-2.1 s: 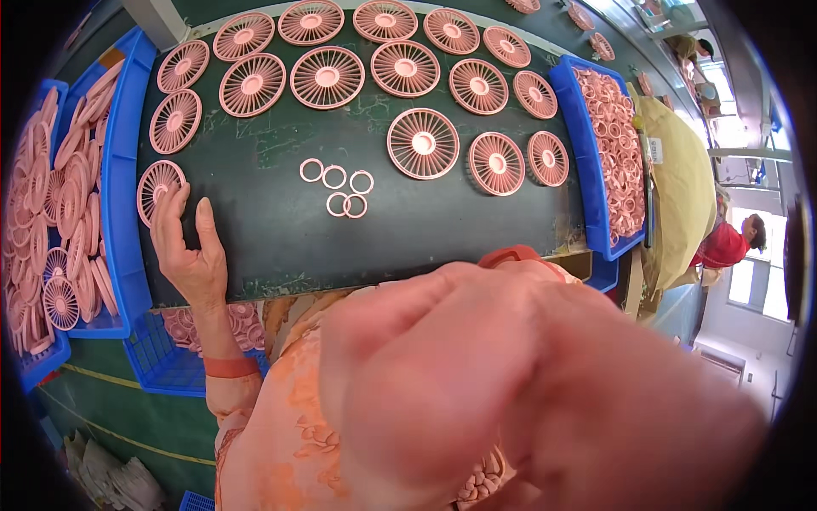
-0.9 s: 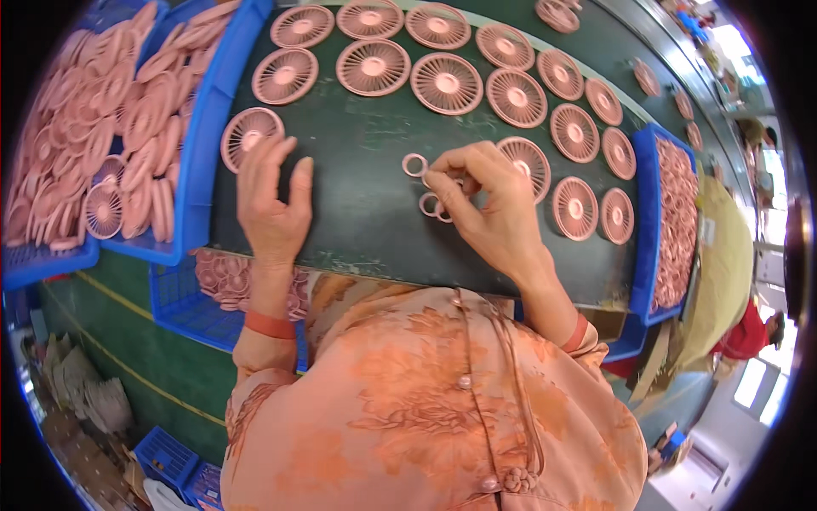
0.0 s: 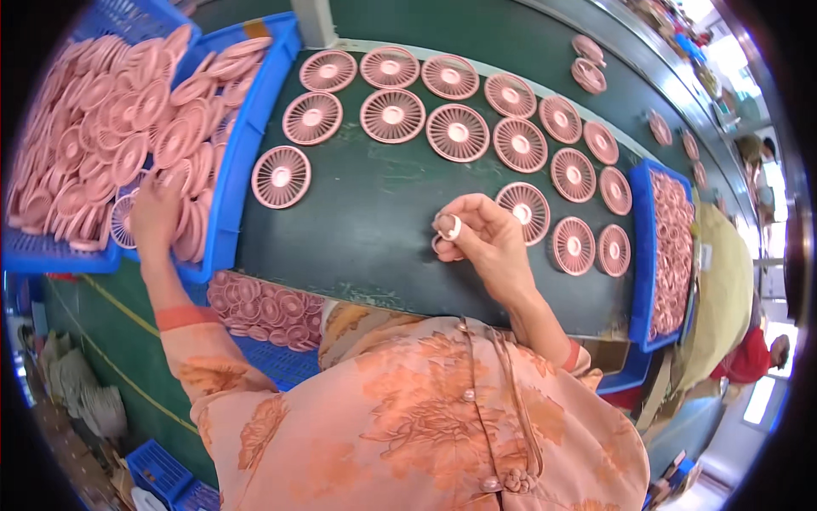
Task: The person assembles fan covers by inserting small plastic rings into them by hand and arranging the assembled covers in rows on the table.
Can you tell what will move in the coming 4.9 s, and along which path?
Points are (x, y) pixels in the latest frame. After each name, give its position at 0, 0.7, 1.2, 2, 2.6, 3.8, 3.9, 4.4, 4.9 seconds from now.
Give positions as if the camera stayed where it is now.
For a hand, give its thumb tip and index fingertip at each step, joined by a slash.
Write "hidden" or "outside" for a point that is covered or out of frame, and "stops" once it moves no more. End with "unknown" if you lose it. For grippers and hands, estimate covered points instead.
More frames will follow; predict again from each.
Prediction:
pink spoked fan cover: (172, 181) (376, 216) (401, 224) (416, 234) (355, 198) (416, 238) (416, 238) (353, 184) (354, 180)
small pink plastic ring: (449, 227) (442, 226) (440, 227) (418, 232) hidden hidden hidden hidden hidden
left hand: (176, 179)/(157, 175) (361, 211)/(365, 198) (374, 213)/(388, 210) (397, 235)/(404, 224) (364, 200)/(349, 192) (413, 241)/(408, 222) (414, 244)/(408, 223) (356, 200)/(355, 178) (300, 189)/(281, 166)
right hand: (447, 218)/(440, 207) (452, 232)/(439, 211) (443, 239)/(441, 213) (424, 242)/(421, 225) (450, 228)/(454, 211) (411, 227)/(429, 232) (408, 232)/(429, 235) (446, 214)/(457, 201) (461, 219)/(460, 221)

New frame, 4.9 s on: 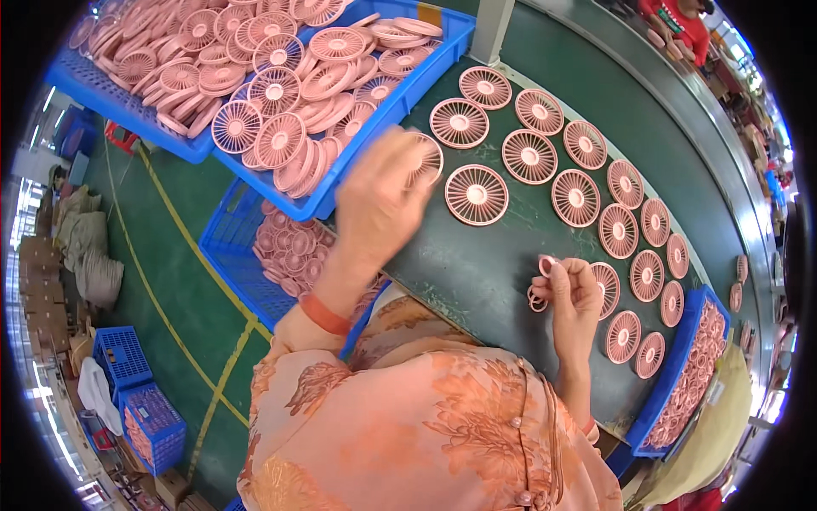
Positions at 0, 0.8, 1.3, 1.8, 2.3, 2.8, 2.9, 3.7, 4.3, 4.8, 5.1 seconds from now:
pink spoked fan cover: (280, 141) (427, 165) (516, 250) (522, 255) (514, 264) (528, 273) (529, 275) (533, 289) (533, 265) (533, 270) (537, 256)
small pink plastic ring: (546, 266) (521, 278) (528, 259) (527, 259) hidden hidden hidden hidden hidden hidden hidden
left hand: (432, 177)/(425, 148) (395, 155)/(407, 164) (492, 234)/(511, 232) (502, 264)/(513, 239) (505, 265)/(509, 253) (524, 271)/(525, 257) (525, 273)/(525, 259) (533, 296)/(533, 277) (523, 250)/(534, 249) (532, 264)/(534, 250) (535, 253)/(534, 238)
right hand: (552, 268)/(549, 270) (523, 272)/(518, 260) (523, 270)/(534, 248) (522, 266)/(533, 252) (516, 278)/(519, 261) (534, 267)/(531, 250) (533, 268)/(531, 255) (531, 285)/(533, 278) (531, 277)/(537, 256) (530, 287)/(541, 262) (557, 283)/(580, 252)

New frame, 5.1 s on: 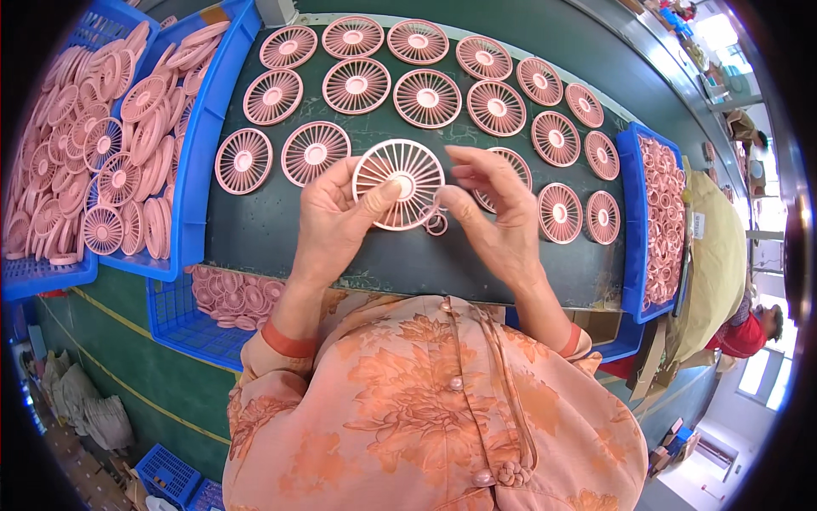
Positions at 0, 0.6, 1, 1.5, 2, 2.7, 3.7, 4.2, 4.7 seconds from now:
pink spoked fan cover: (398, 185) (426, 218) (430, 235) (437, 234) (438, 220) (388, 162) (401, 161) stops
small pink plastic ring: hidden hidden hidden hidden hidden (444, 197) (413, 195) (437, 182) (468, 198)
left hand: (395, 183)/(392, 167) (429, 232)/(420, 207) (414, 280)/(425, 274) (412, 277)/(412, 288) (412, 260)/(407, 280) (387, 181)/(404, 161) (162, 154)/(129, 125) unknown
right hand: (440, 200)/(449, 155) (430, 225)/(437, 216) (441, 261)/(451, 202) (441, 262)/(464, 206) (446, 240)/(465, 195) (457, 209)/(452, 200) (416, 199)/(410, 189) (443, 186)/(434, 175) (470, 204)/(462, 183)

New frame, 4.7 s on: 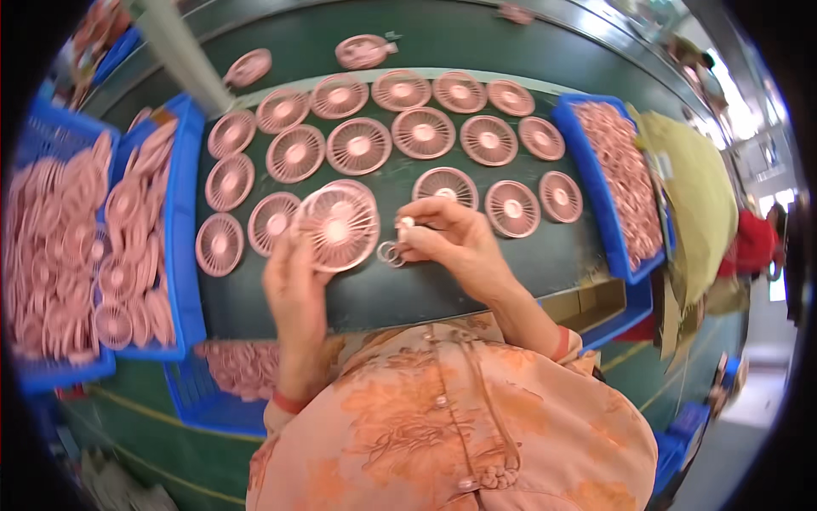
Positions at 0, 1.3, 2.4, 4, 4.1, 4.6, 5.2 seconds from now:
pink spoked fan cover: (336, 229) (357, 254) (294, 294) (576, 249) stops
pink spoked fan cover: hidden hidden hidden hidden hidden (147, 263) (264, 252)
small pink plastic ring: (396, 255) (396, 255) (396, 255) (396, 255) (395, 262) (415, 248) (409, 261)
left hand: (302, 240)/(313, 223) (338, 266)/(341, 243) (283, 301)/(276, 285) (296, 277)/(278, 253) (234, 279)/(212, 261) (161, 276)/(143, 267) (241, 267)/(235, 270)
right hand: (408, 233)/(398, 216) (359, 262)/(360, 251) (383, 254)/(378, 228) (410, 283)/(414, 260) (402, 275)/(406, 262) (422, 254)/(424, 252) (416, 263)/(406, 244)

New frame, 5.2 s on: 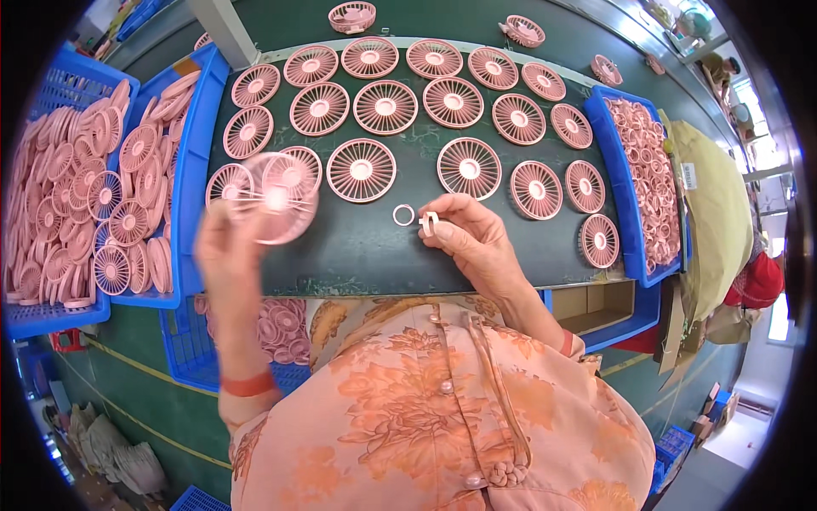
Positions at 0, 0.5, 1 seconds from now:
pink spoked fan cover: (276, 198) (390, 217) (406, 216)
left hand: (250, 211)/(243, 214) (366, 220)/(375, 206) (390, 227)/(395, 210)
right hand: (436, 227)/(427, 207) (425, 240)/(422, 212) (410, 229)/(410, 212)

